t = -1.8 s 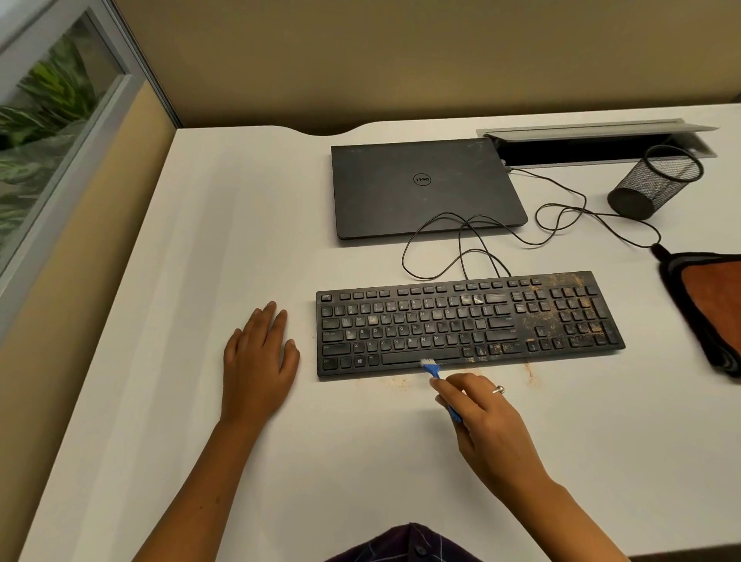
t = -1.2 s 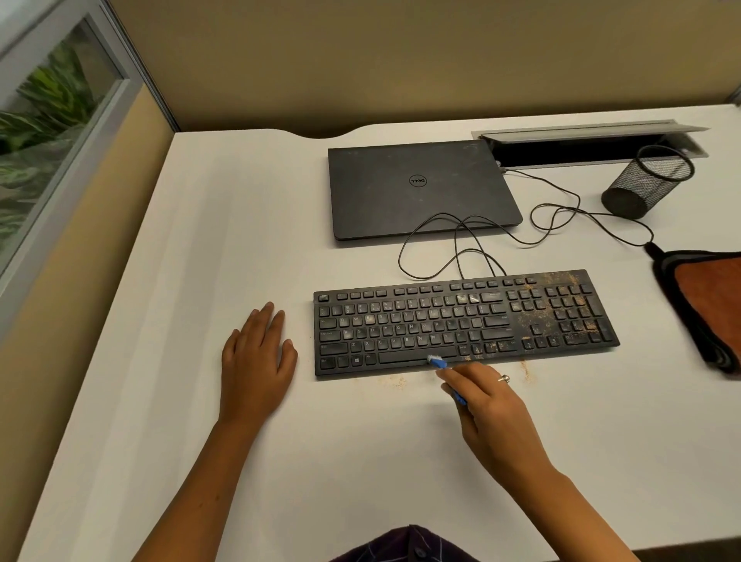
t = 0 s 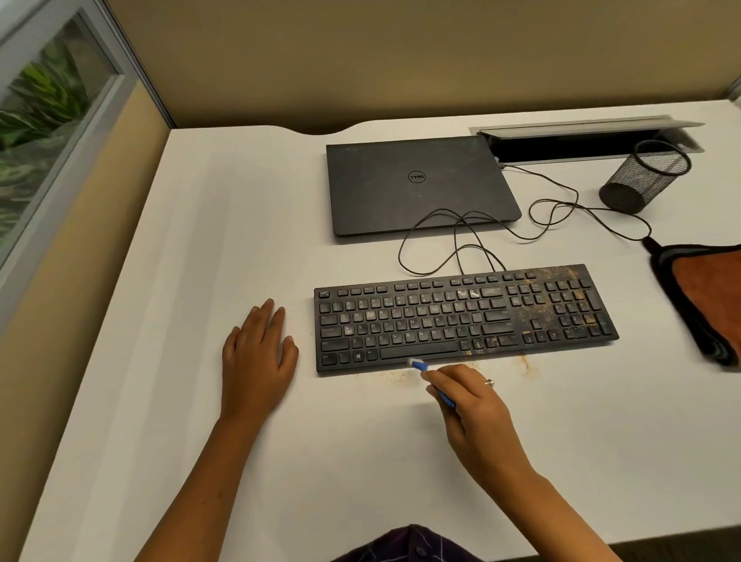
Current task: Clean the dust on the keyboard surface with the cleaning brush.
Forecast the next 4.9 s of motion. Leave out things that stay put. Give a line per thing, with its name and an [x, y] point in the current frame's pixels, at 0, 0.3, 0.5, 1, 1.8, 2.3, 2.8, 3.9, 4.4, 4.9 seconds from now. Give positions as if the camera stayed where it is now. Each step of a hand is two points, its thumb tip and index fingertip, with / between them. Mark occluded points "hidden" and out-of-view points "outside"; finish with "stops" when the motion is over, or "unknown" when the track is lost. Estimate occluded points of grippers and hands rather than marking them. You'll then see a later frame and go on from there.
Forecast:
small blue cleaning brush: [431, 380] [413, 380] [401, 383] [397, 376] [434, 353] [494, 334] [504, 328] [490, 343] [497, 340] [514, 337]
left hand: [286, 340]/[279, 316] [286, 339]/[278, 316] [286, 339]/[279, 316] [284, 341]/[279, 320] [282, 342]/[278, 323] [286, 366]/[276, 345] [287, 365]/[277, 341] stops
right hand: [431, 401]/[426, 377] [414, 404]/[408, 378] [402, 404]/[396, 382] [398, 394]/[391, 370] [440, 347]/[430, 347] [501, 324]/[494, 340] [504, 325]/[493, 338] [490, 335]/[480, 343] [498, 338]/[487, 342] [516, 329]/[507, 340]

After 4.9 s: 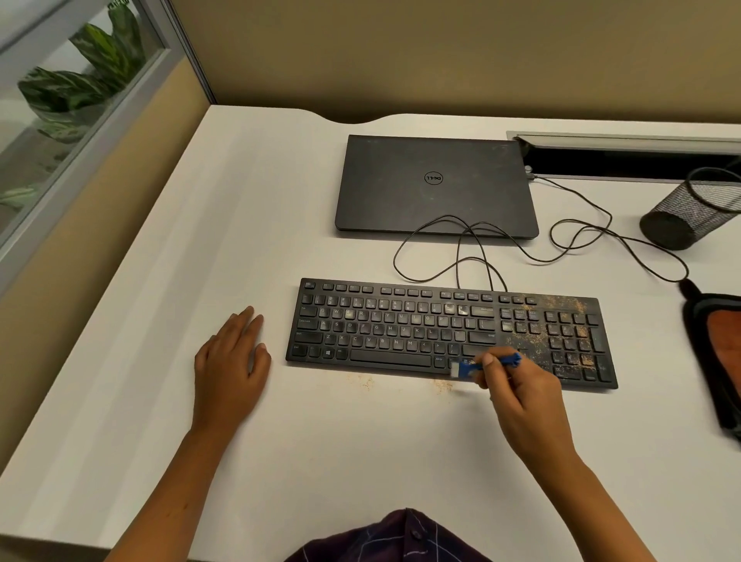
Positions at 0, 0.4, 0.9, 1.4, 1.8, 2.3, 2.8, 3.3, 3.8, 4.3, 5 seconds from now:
small blue cleaning brush: [483, 365] [490, 356] [469, 361] [486, 370] [492, 368] [499, 353] [494, 360] [482, 372] [511, 354] [509, 360] [503, 361]
right hand: [488, 357]/[473, 367] [499, 352]/[486, 355] [478, 368]/[461, 359] [485, 359]/[478, 374] [494, 356]/[489, 376] [508, 340]/[494, 355] [498, 353]/[485, 365] [486, 362]/[475, 372] [518, 350]/[503, 352] [517, 353]/[500, 361] [501, 364]/[490, 360]

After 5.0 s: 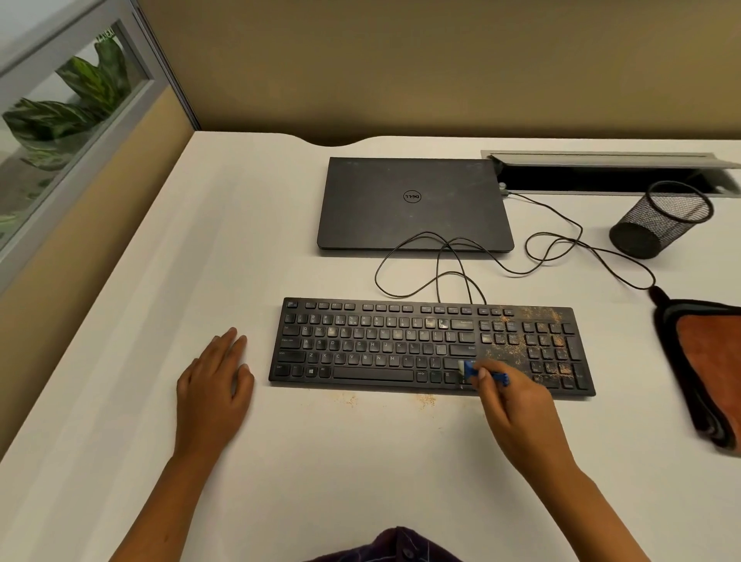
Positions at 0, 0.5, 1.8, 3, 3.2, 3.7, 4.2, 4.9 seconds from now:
small blue cleaning brush: [482, 373] [479, 384] [489, 378] [510, 396] [505, 378] [502, 383] [510, 373] [547, 324]
left hand: [243, 369]/[243, 342] [243, 368]/[242, 342] [243, 369]/[242, 343] [242, 369]/[242, 345] [243, 369]/[242, 344] [243, 369]/[242, 344] [243, 368]/[242, 344] [282, 353]/[274, 324]
right hand: [480, 376]/[469, 373] [482, 374]/[473, 391] [495, 375]/[479, 375] [509, 386]/[496, 395] [500, 385]/[489, 369] [498, 392]/[485, 376] [505, 378]/[494, 365] [548, 313]/[536, 315]

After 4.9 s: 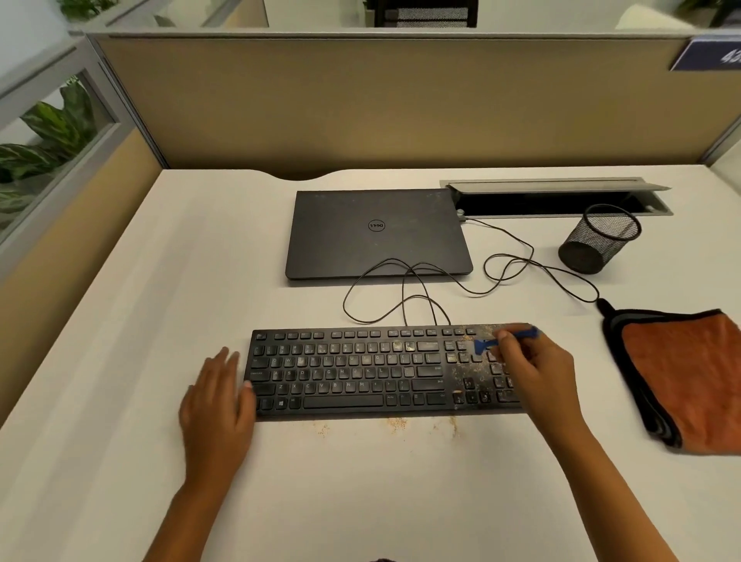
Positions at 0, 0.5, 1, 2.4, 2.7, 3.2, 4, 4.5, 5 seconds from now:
small blue cleaning brush: [501, 341] [473, 316] [477, 308] [477, 318] [483, 314] [484, 322] [488, 312] [494, 321] [506, 316]
left hand: [250, 386]/[242, 357] [352, 343]/[338, 324] [350, 337]/[338, 327] [347, 346]/[337, 326] [349, 340]/[336, 326] [349, 337]/[336, 327] [346, 346]/[336, 326] stops
right hand: [501, 330]/[491, 332] [475, 307]/[468, 320] [475, 304]/[466, 312] [481, 313]/[471, 320] [487, 308]/[476, 315] [487, 312]/[478, 321] [492, 307]/[480, 314] [500, 312]/[489, 319] [507, 314]/[497, 318]

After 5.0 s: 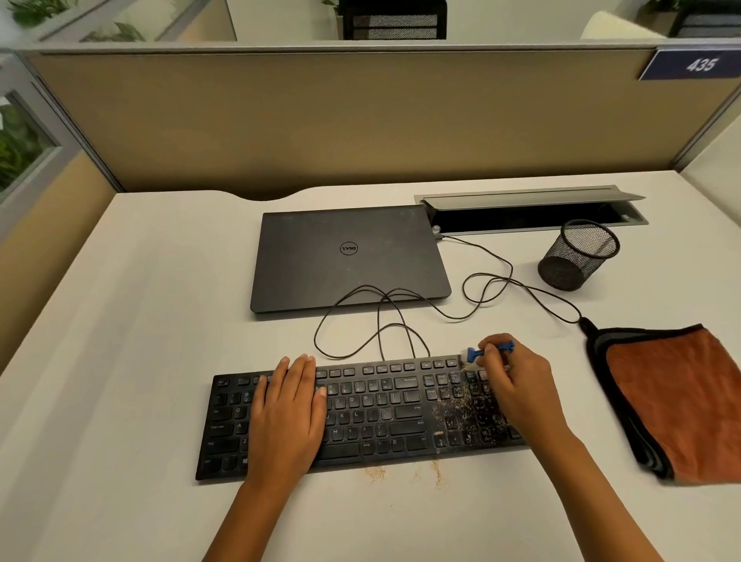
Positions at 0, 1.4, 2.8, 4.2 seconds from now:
small blue cleaning brush: [486, 350] [525, 333] [535, 359] [531, 346]
right hand: [487, 348]/[477, 353] [524, 329]/[513, 335] [541, 356]/[530, 360] [533, 340]/[522, 348]

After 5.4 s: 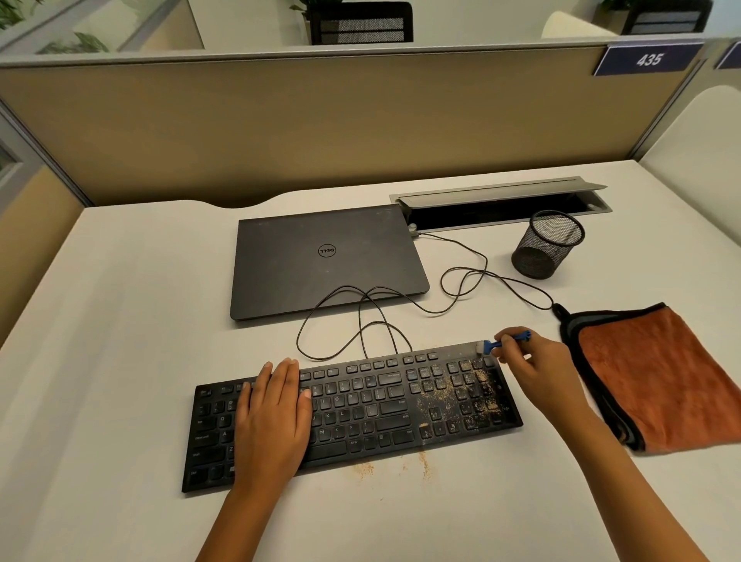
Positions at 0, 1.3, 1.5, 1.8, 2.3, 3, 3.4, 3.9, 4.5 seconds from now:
small blue cleaning brush: [504, 343] [452, 363] [473, 358] [432, 378] [452, 386] [449, 414] [477, 410] [471, 397] [492, 436]
right hand: [507, 337]/[498, 337] [456, 354]/[451, 361] [476, 352]/[471, 359] [436, 376]/[429, 377] [455, 384]/[446, 386] [450, 416]/[441, 413] [479, 408]/[472, 403] [470, 399]/[467, 391] [488, 442]/[484, 427]

